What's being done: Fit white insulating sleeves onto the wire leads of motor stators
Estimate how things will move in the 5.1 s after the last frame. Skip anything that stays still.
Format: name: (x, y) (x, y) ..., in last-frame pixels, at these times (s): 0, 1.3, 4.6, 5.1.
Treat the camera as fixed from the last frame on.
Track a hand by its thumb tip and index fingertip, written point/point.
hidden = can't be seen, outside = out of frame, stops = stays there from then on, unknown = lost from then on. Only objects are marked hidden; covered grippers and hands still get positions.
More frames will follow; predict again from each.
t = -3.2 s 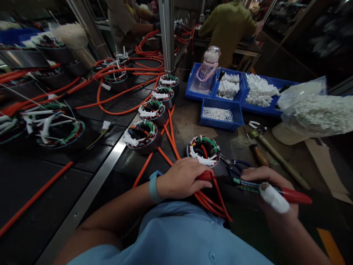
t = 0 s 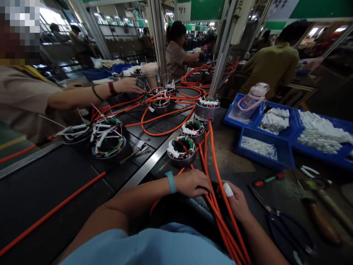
stator with protruding sleeved leads and orange cable: (160, 102) (150, 111) (277, 241) (274, 211)
left hand: (209, 196)/(213, 196) (160, 120)/(156, 114) (197, 84)/(217, 98) (274, 227)/(288, 219)

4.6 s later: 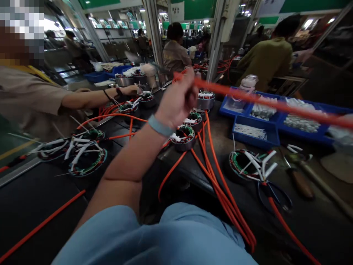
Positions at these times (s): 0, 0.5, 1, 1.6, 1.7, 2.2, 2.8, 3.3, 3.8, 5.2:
stator with protruding sleeved leads and orange cable: (245, 166) (253, 165) (247, 163) (245, 162) (247, 164) (247, 161) (246, 159) (246, 160) (253, 161) (249, 163)
left hand: (190, 72)/(204, 79) (253, 176)/(264, 169) (259, 186)/(263, 174) (253, 182)/(263, 176) (257, 180)/(265, 174) (255, 174)/(261, 172) (256, 174)/(260, 172) (255, 174)/(260, 172) (255, 172)/(263, 160) (264, 177)/(263, 179)

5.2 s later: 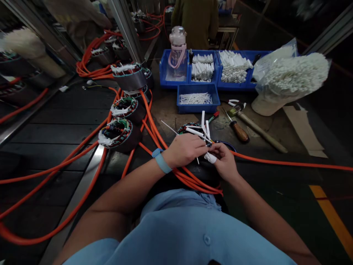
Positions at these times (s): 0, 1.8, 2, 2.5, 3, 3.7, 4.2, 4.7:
stator with protruding sleeved leads and orange cable: (192, 140) (190, 134) (184, 135) (180, 134) (181, 134) (178, 135) (180, 138) (180, 139)
left hand: (205, 150)/(207, 150) (206, 151)/(193, 142) (189, 156)/(191, 138) (184, 148)/(179, 140) (185, 148)/(179, 141) (162, 140)/(173, 134) (179, 147)/(177, 143) (183, 156)/(184, 137)
right hand: (203, 157)/(210, 152) (267, 126)/(264, 122) (219, 120)/(215, 112) (193, 147)/(192, 121) (188, 146)/(192, 124) (189, 152)/(183, 140) (184, 148)/(186, 145) (189, 147)/(189, 144)

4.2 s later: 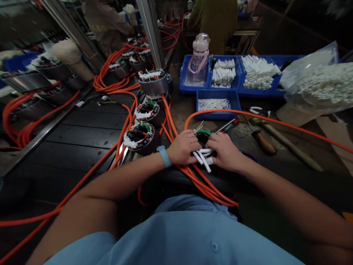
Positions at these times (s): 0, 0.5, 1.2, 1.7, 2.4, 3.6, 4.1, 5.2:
left hand: (200, 154)/(198, 150) (206, 164)/(207, 145) (203, 159)/(205, 143) (204, 157)/(206, 145) (200, 158)/(207, 143) (211, 164)/(202, 152) (211, 162)/(201, 153) (211, 161)/(200, 152)
right hand: (206, 156)/(207, 152) (210, 155)/(211, 152) (213, 165)/(206, 148) (211, 161)/(205, 151) (209, 168)/(203, 155) (212, 153)/(206, 155) (244, 99)/(239, 98) (263, 74)/(266, 68)

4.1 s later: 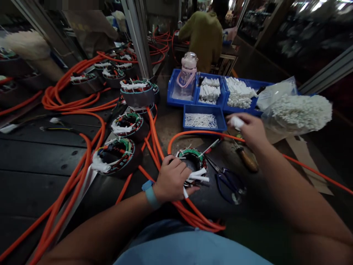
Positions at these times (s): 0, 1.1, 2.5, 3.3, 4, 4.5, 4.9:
left hand: (199, 188)/(188, 176) (200, 187)/(187, 176) (196, 185)/(189, 175) (195, 181)/(199, 172) (194, 186)/(192, 180) (197, 185)/(198, 177) (197, 186)/(199, 174)
right hand: (230, 121)/(225, 119) (246, 99)/(248, 94) (205, 198)/(195, 189) (211, 192)/(202, 175) (207, 175)/(198, 175) (207, 176)/(204, 179) (217, 175)/(211, 173)

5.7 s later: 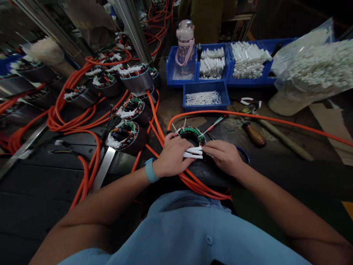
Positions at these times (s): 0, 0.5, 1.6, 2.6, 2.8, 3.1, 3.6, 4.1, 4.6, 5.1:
left hand: (197, 161)/(193, 153) (200, 160)/(194, 151) (196, 156)/(193, 149) (196, 157)/(194, 149) (196, 156)/(193, 146) (195, 159)/(195, 144) (189, 149)/(196, 143) (189, 158)/(197, 145) (194, 154)/(195, 147) (194, 157)/(198, 141)
right hand: (210, 152)/(201, 150) (208, 149)/(203, 149) (206, 135)/(205, 140) (208, 146)/(203, 146) (207, 147)/(202, 145) (206, 148)/(203, 147) (207, 146)/(201, 148) (209, 145)/(203, 145) (210, 150)/(201, 149) (200, 155)/(197, 151)

